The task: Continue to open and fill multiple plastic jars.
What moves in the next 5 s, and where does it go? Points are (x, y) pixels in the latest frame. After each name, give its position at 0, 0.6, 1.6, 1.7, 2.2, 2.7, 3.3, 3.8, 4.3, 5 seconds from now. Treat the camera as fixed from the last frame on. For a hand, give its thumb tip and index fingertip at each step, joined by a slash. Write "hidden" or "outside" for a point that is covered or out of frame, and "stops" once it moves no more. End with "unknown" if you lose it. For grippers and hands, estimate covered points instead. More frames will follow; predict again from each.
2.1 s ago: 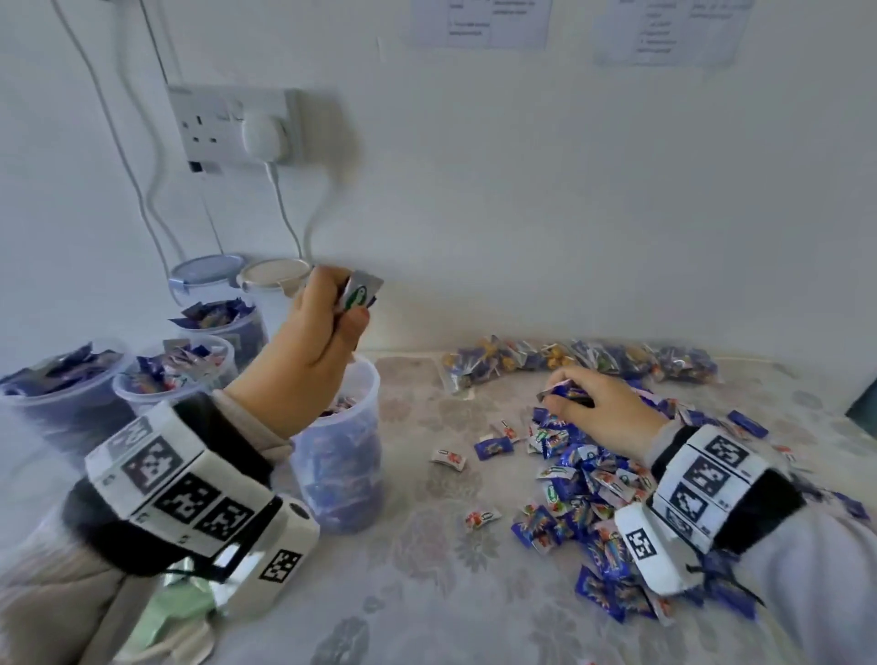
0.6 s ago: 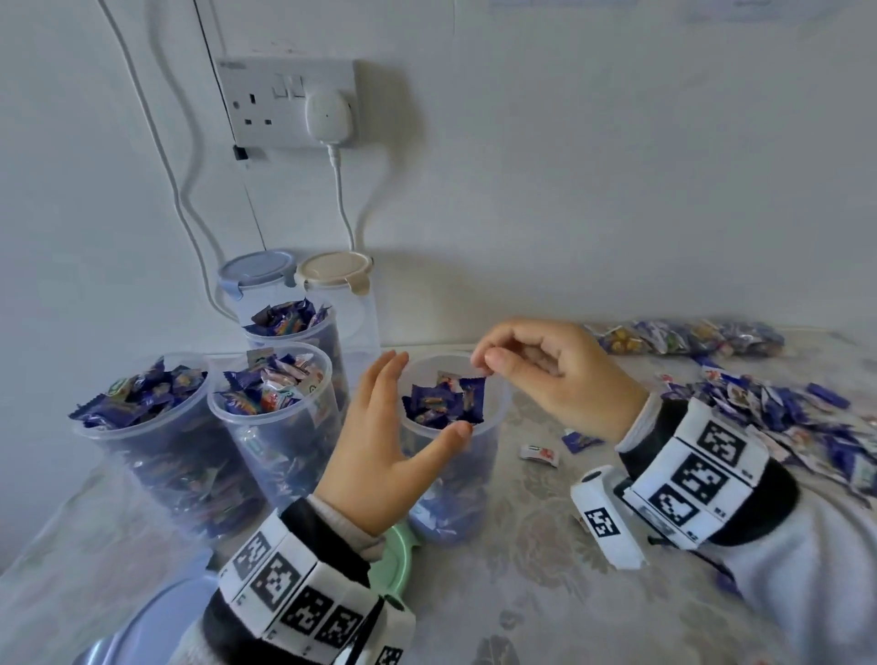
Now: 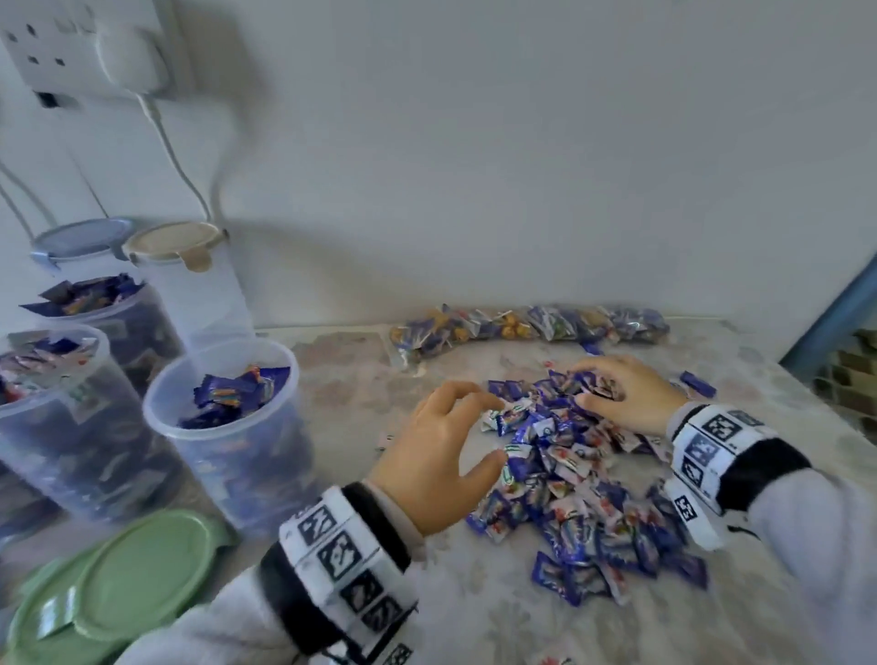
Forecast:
clear plastic jar of candy: (240, 439) (240, 439) (240, 439) (240, 439) (240, 439) (240, 439) (240, 439) (255, 458) stops
pile of wrapped candies: (575, 480) (594, 479) (493, 472) stops
handful of wrapped candies: hidden hidden (456, 357) (396, 331) (257, 364) hidden hidden hidden hidden hidden
handful of wrapped candies: hidden hidden (561, 364) (542, 366) (477, 369) (326, 281) (206, 337) hidden hidden hidden
left hand: (512, 443)/(508, 397) (584, 487)/(542, 408) (445, 309)/(440, 309) (385, 278)/(371, 284) (236, 338)/(229, 328) (287, 395)/(168, 330) (267, 418)/(161, 348) (235, 432)/(165, 351) (220, 432)/(151, 354) (217, 432)/(150, 357)
right hand: (575, 397)/(567, 370) (603, 476)/(562, 404) (536, 365)/(537, 362) (515, 366)/(516, 365) (450, 366)/(446, 365) (284, 276)/(277, 265) (126, 309)/(129, 303) (162, 268)/(142, 303) (213, 408)/(161, 391) (223, 400)/(167, 360)

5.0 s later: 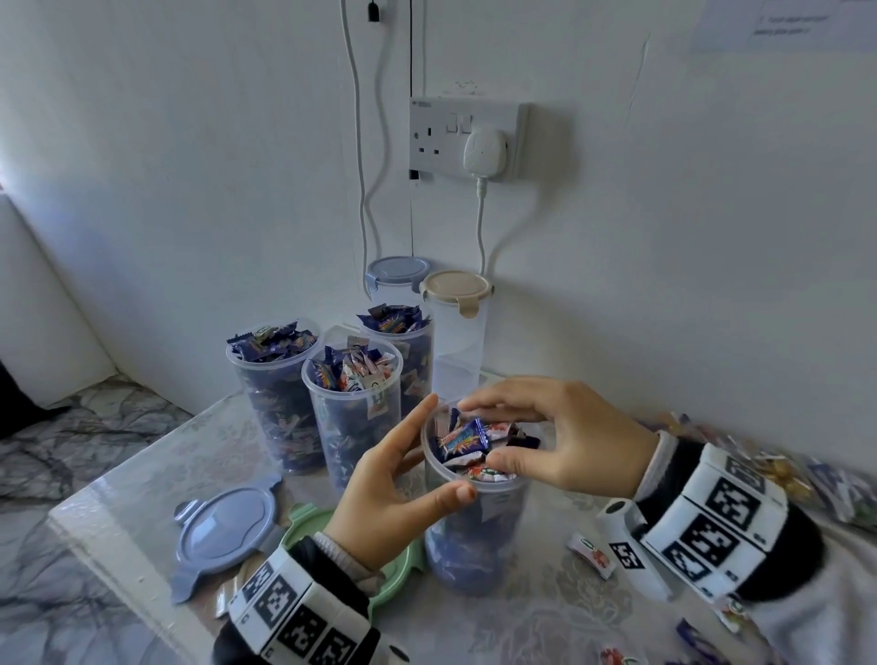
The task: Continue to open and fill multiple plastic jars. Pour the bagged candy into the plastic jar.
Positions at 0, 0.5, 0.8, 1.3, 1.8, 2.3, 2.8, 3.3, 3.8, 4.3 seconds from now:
clear plastic jar of candy: (474, 510) (477, 511) (477, 511) (489, 520) (538, 507) (481, 280) (246, 146) (273, 260) (314, 305) (319, 310)
left hand: (478, 490)/(436, 393) (484, 494)/(442, 396) (484, 492)/(451, 399) (547, 514)/(473, 417) (592, 494)/(516, 384) (492, 169)/(469, 105) (208, 24)/(233, 11) (281, 227)/(264, 195) (288, 301)/(315, 282) (277, 310)/(313, 293)
right hand: (482, 456)/(455, 406) (514, 435)/(497, 400) (504, 430)/(509, 394) (535, 473)/(518, 418) (597, 428)/(571, 380) (572, 144)/(538, 114) (391, 186)/(371, 165) (410, 321)/(404, 307) (418, 324)/(407, 315) (378, 322)/(409, 305)

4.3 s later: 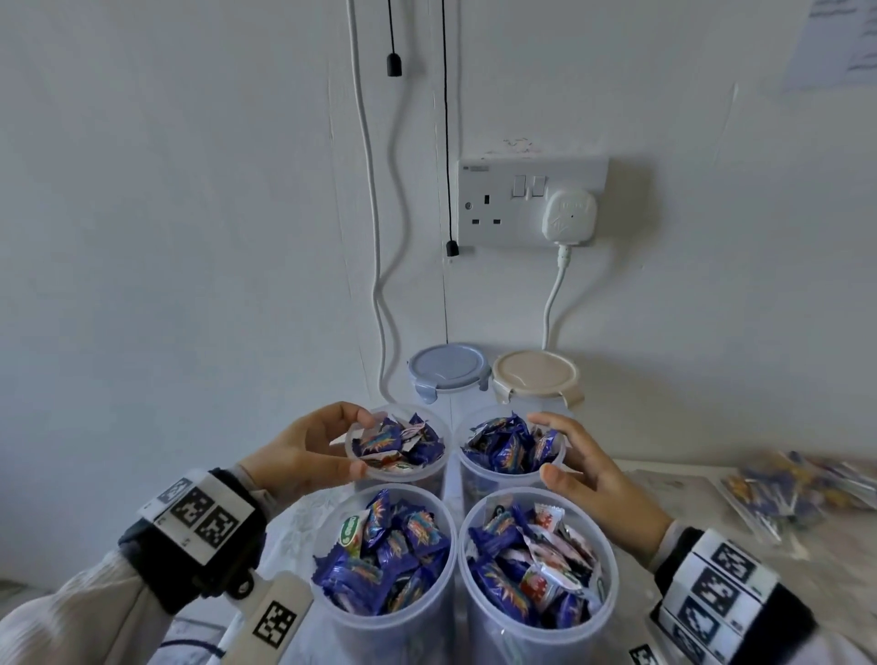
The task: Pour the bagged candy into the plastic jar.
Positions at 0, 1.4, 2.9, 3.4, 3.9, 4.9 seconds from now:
tall clear plastic jar: (537, 406) (537, 406) outside outside outside outside
beige clip lid: (536, 373) (536, 373) (855, 561) outside outside outside
left hand: (365, 489)/(372, 433) (382, 473)/(395, 405) (871, 548)/(876, 577) outside outside outside
right hand: (534, 468)/(524, 419) (555, 387)/(568, 367) outside unknown

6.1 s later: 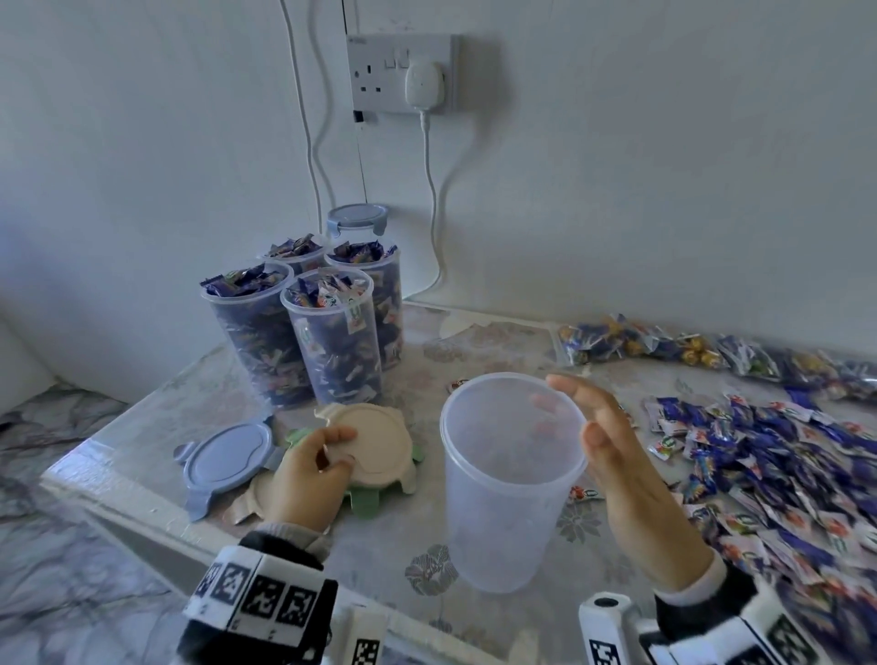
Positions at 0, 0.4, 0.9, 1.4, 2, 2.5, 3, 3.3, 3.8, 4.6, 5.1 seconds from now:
tall clear plastic jar: (504, 487) (504, 487) (530, 401) (522, 306) (521, 316) stops
beige clip lid: (367, 444) (388, 446) stops
pile of wrapped candies: (774, 487) (774, 487) (774, 487) (774, 487) (774, 487) (768, 523) (825, 543) (799, 539) (807, 523) (862, 543) outside
left hand: (340, 456)/(356, 434) (441, 440)/(442, 393) (498, 346)/(507, 320) (502, 268)/(511, 252) (474, 369)/(468, 357) (584, 460)/(545, 411) (713, 422)/(694, 407) (721, 436)/(672, 401) (751, 415)/(745, 397) (794, 438)/(800, 423) outside/(704, 482)
right hand: (601, 431)/(548, 380) (610, 472)/(567, 391) (601, 354)/(580, 321) (559, 270)/(555, 246) (599, 315)/(588, 315) (728, 451)/(685, 421) (850, 413)/(814, 406) (813, 404)/(803, 387) (835, 474)/(780, 447) outside/(862, 441) outside

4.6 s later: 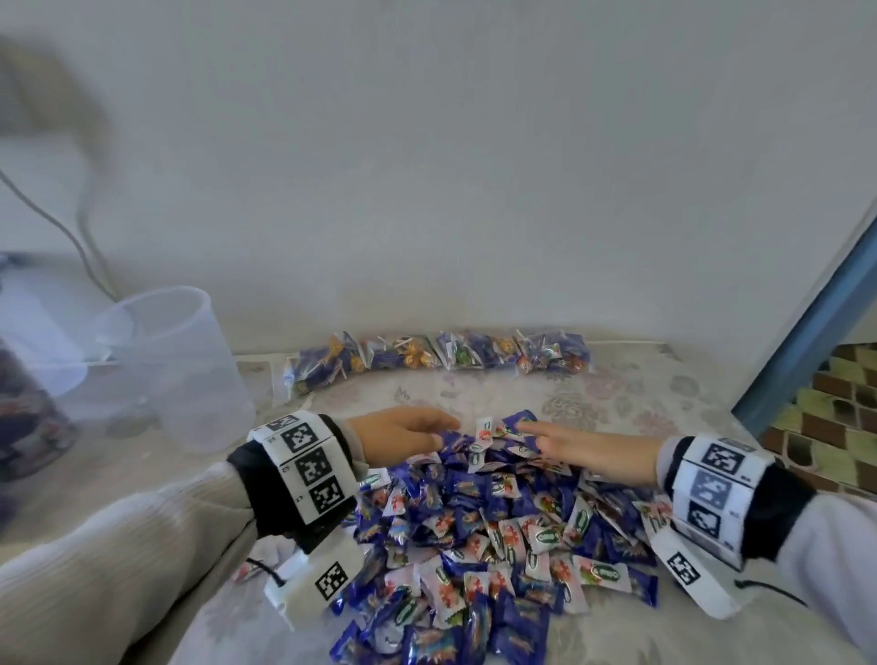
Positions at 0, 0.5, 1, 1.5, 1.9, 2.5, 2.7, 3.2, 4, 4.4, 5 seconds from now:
handful of wrapped candies: hidden hidden hidden hidden hidden (483, 427) (453, 422) (407, 433) (195, 283) (145, 283) (140, 254)
left hand: (442, 441)/(460, 419) outside/(341, 525) (407, 657)/(403, 463) (474, 590)/(445, 469) (449, 521)/(439, 469) (378, 424)/(374, 429) (275, 321)/(272, 324) (154, 263)/(144, 265) (164, 341)/(142, 284) (163, 345)/(144, 287) (134, 345)/(140, 285)
right hand: (532, 436)/(508, 422) (687, 644)/(616, 483) (564, 560)/(506, 461) (500, 585)/(462, 465) (484, 515)/(466, 458) (458, 447)/(465, 409) (429, 438)/(427, 404) (378, 447)/(386, 411) (181, 283)/(181, 279) (109, 295)/(147, 290) (104, 239)/(110, 247)

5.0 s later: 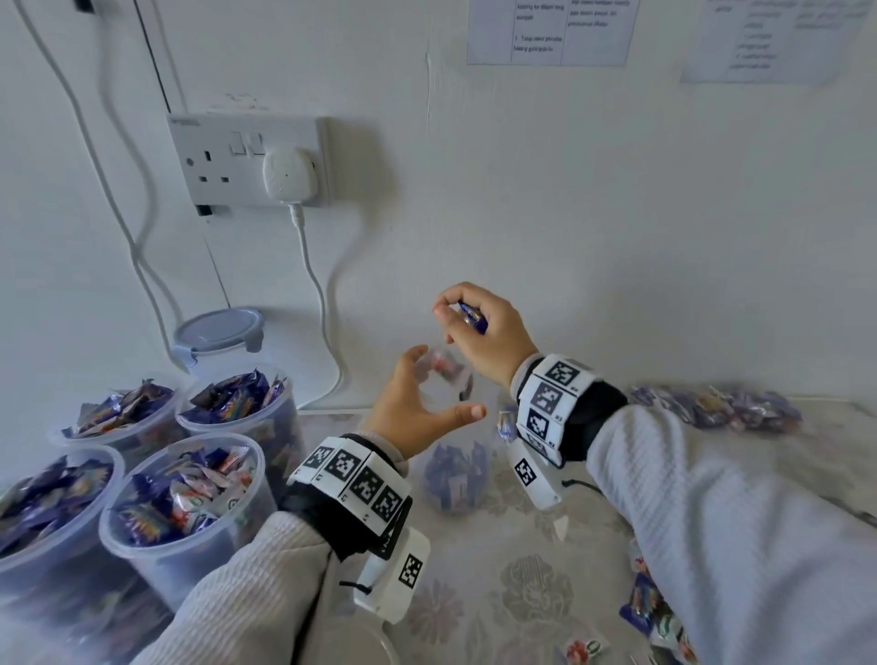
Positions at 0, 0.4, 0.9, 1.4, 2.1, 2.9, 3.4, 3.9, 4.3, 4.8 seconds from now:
pile of wrapped candies: (655, 610) (655, 610) (743, 636) (740, 613) (729, 619) (673, 586) (673, 586) (673, 586) (673, 586) (762, 619)
handful of wrapped candies: hidden hidden hidden hidden (816, 551) (701, 445) (533, 329) hidden hidden hidden
left hand: (483, 410)/(428, 345) (481, 405)/(425, 345) (659, 463)/(645, 421) outside/(757, 557) (688, 517)/(676, 502) (477, 314)/(480, 317) (486, 392)/(421, 344) (480, 402)/(427, 348) (498, 394)/(473, 320) (756, 658)/(702, 521)
right hand: (440, 305)/(438, 312) (477, 310)/(435, 342) (714, 524)/(689, 484) outside/(806, 576) (792, 560)/(785, 549) (665, 439)/(678, 451) (502, 318)/(515, 320) (432, 305)/(425, 366) (572, 372)/(553, 394) (832, 608)/(755, 526)

